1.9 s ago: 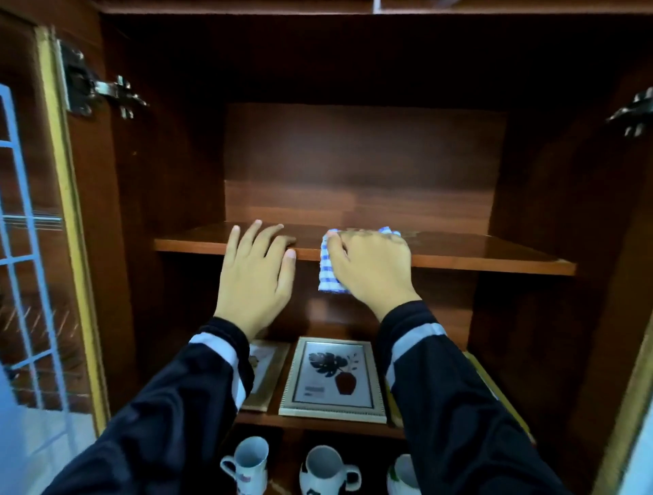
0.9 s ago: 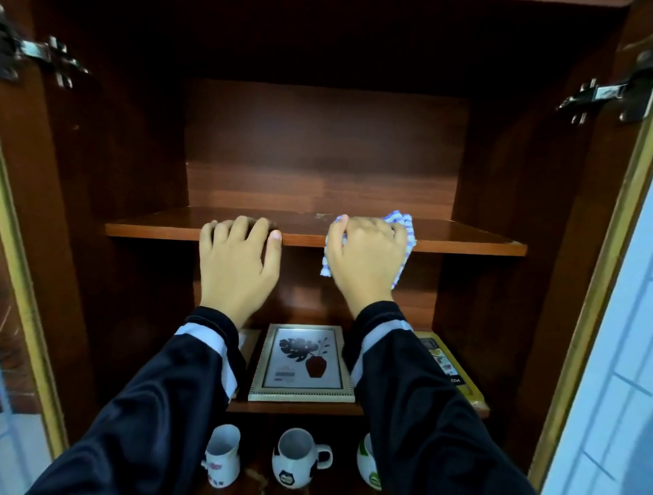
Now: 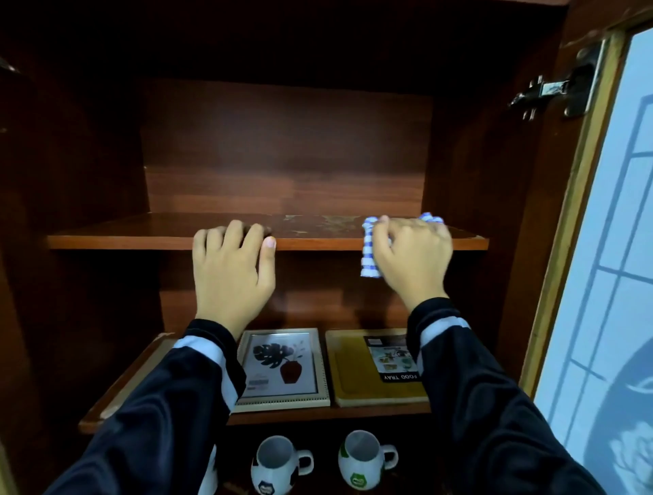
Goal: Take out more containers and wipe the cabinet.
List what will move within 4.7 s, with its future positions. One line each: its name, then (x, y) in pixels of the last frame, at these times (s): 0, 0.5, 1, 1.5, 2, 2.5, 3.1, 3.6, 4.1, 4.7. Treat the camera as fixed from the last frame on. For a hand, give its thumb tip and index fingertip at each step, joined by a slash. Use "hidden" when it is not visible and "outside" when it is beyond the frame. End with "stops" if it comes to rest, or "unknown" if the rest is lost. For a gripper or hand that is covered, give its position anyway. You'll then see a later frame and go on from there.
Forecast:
blue and white checkered cloth: (393, 243) (413, 243) (438, 240) (421, 240) (342, 241) (283, 238) (166, 232) (116, 235) (196, 236) (293, 238)
left hand: (262, 236)/(256, 236) (261, 236)/(255, 237) (262, 236)/(256, 236) (261, 240)/(260, 234) (228, 284)/(236, 235) (134, 290)/(115, 235) (10, 309)/outside (6, 313)/outside (83, 301)/(61, 229) (204, 284)/(198, 226)
right hand: (390, 218)/(389, 247) (411, 219)/(409, 250) (437, 218)/(430, 246) (406, 220)/(401, 249) (313, 226)/(318, 239) (243, 267)/(260, 221) (132, 278)/(125, 208) (99, 286)/(61, 223) (186, 283)/(149, 226) (278, 282)/(256, 226)

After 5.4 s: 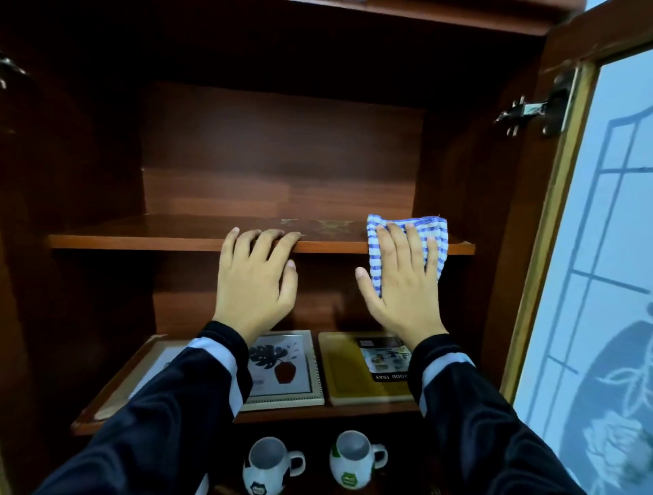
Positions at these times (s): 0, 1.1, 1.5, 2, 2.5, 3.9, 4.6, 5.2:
blue and white checkered cloth: (406, 248) (394, 247) (338, 243) (246, 241) (158, 242) (181, 245) (157, 443) outside
left hand: (286, 261)/(290, 235) (277, 264)/(282, 237) (209, 267)/(212, 227) (110, 275)/(110, 232) outside outside (39, 486)/(29, 415) outside
right hand: (361, 267)/(383, 232) (345, 212)/(353, 253) (276, 212)/(288, 243) (182, 211)/(204, 242) (105, 232)/(134, 255) (159, 269)/(122, 236) (177, 440)/(157, 403) outside

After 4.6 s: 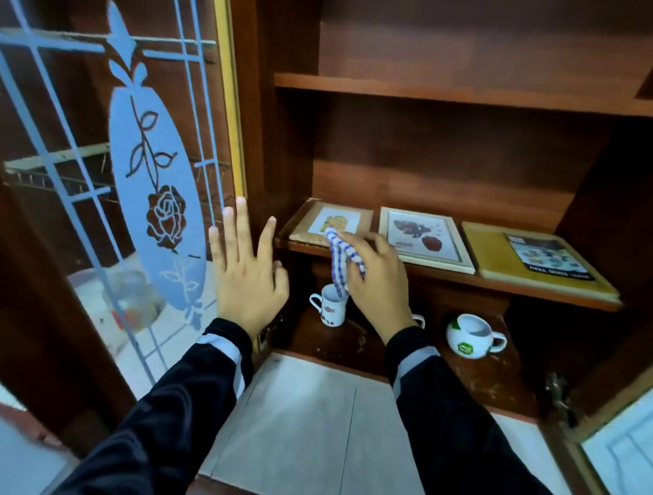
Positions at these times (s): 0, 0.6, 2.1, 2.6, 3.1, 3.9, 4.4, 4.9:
blue and white checkered cloth: (342, 260) (349, 327) outside (1, 459) (75, 379) (178, 328) (161, 356) (168, 350)
left hand: (273, 264)/(264, 217) (315, 346)/(300, 314) outside outside (1, 357)/(30, 344) (65, 336)/(108, 312) (83, 340)/(109, 323) (75, 333)/(105, 318)
right hand: (356, 263)/(342, 232) (365, 317)/(356, 301) outside (6, 438)/(9, 429) (82, 362)/(74, 365) (169, 327)/(171, 320) (115, 368)/(152, 350) (126, 368)/(156, 339)

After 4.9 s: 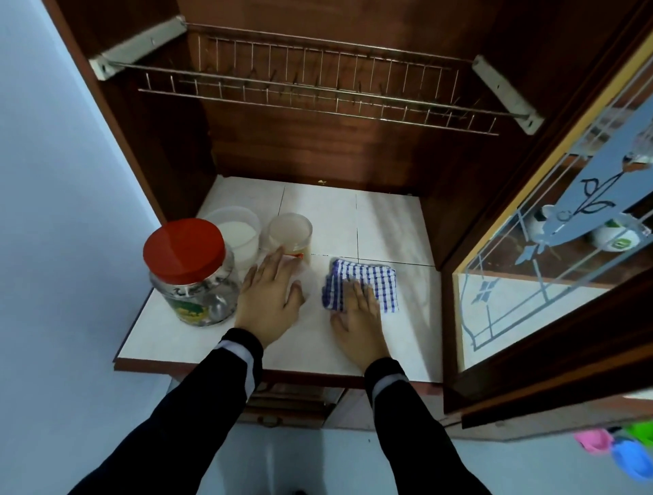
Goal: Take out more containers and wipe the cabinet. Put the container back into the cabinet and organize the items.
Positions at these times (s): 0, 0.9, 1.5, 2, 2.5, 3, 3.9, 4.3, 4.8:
large jar with red lid: (192, 272) (192, 272) (201, 269) (212, 298) (273, 355) (398, 484) outside outside outside
nearly empty clear plastic tub: (296, 281) (279, 292) (284, 301) (293, 326) (366, 413) outside outside outside outside
left hand: (296, 285)/(294, 264) (202, 292)/(152, 252) (211, 304)/(160, 252) (216, 344)/(174, 289) (272, 418)/(241, 355) outside outside outside outside
right hand: (336, 310)/(348, 277) (252, 314)/(286, 279) (258, 323)/(290, 295) (263, 353)/(300, 325) (328, 435)/(375, 421) outside outside outside outside

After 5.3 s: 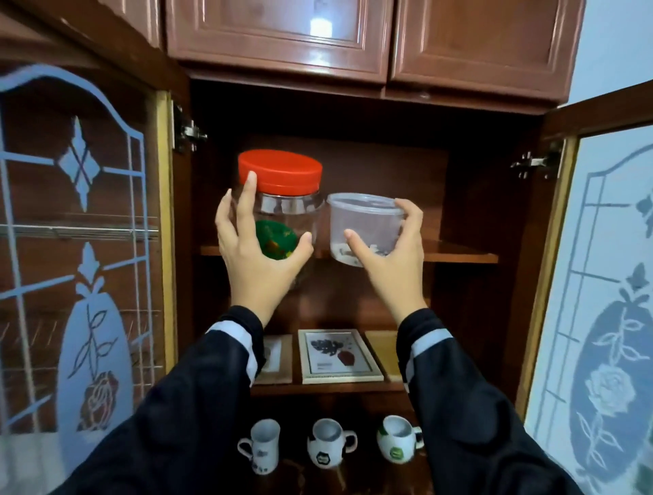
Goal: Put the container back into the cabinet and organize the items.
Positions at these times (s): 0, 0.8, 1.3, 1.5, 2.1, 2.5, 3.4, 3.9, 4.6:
large jar with red lid: (281, 207) (267, 193) (257, 196) (258, 196) (258, 196) (258, 196) (258, 196) hidden hidden
nearly empty clear plastic tub: (364, 229) (332, 220) (327, 225) (326, 224) (328, 224) (328, 224) (328, 224) (328, 224) hidden
left hand: (308, 235)/(247, 171) (289, 192)/(242, 141) (279, 198)/(231, 158) (285, 221)/(239, 170) (286, 221)/(244, 172) (278, 236)/(238, 202) (285, 385)/(275, 360) outside outside
right hand: (347, 233)/(392, 200) (322, 214)/(352, 196) (317, 220)/(349, 197) (312, 230)/(352, 195) (313, 231)/(356, 194) (324, 236)/(353, 206) (317, 390)/(329, 357) outside/(309, 474) outside

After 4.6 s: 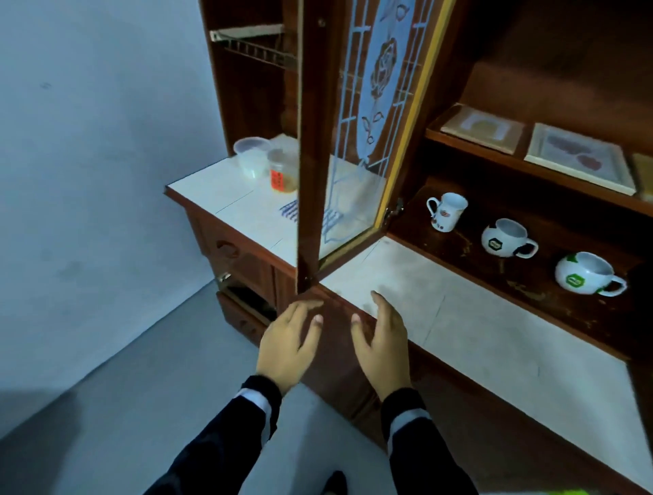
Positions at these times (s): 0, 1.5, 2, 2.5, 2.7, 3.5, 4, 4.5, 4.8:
plastic tub of white powder: (253, 156) (253, 156) (253, 156) (252, 156) (253, 156) (239, 167) (228, 182) (208, 209) (195, 233)
small jar with orange label: (284, 170) (284, 170) (284, 170) (281, 171) (281, 171) (273, 175) (267, 195) (251, 233) (234, 266)
left hand: (318, 315)/(322, 307) (212, 192)/(213, 185) (234, 166)/(235, 156) (253, 169)/(250, 149) (253, 168)/(250, 150) (238, 181)/(236, 161) (228, 200)/(223, 176) (205, 231)/(202, 201) (187, 259)/(186, 226)
right hand: (354, 319)/(370, 295) (239, 204)/(262, 182) (253, 184)/(280, 169) (262, 177)/(285, 161) (263, 176)/(282, 157) (253, 178)/(272, 163) (246, 202)/(264, 182) (226, 240)/(246, 221) (204, 271)/(228, 255)

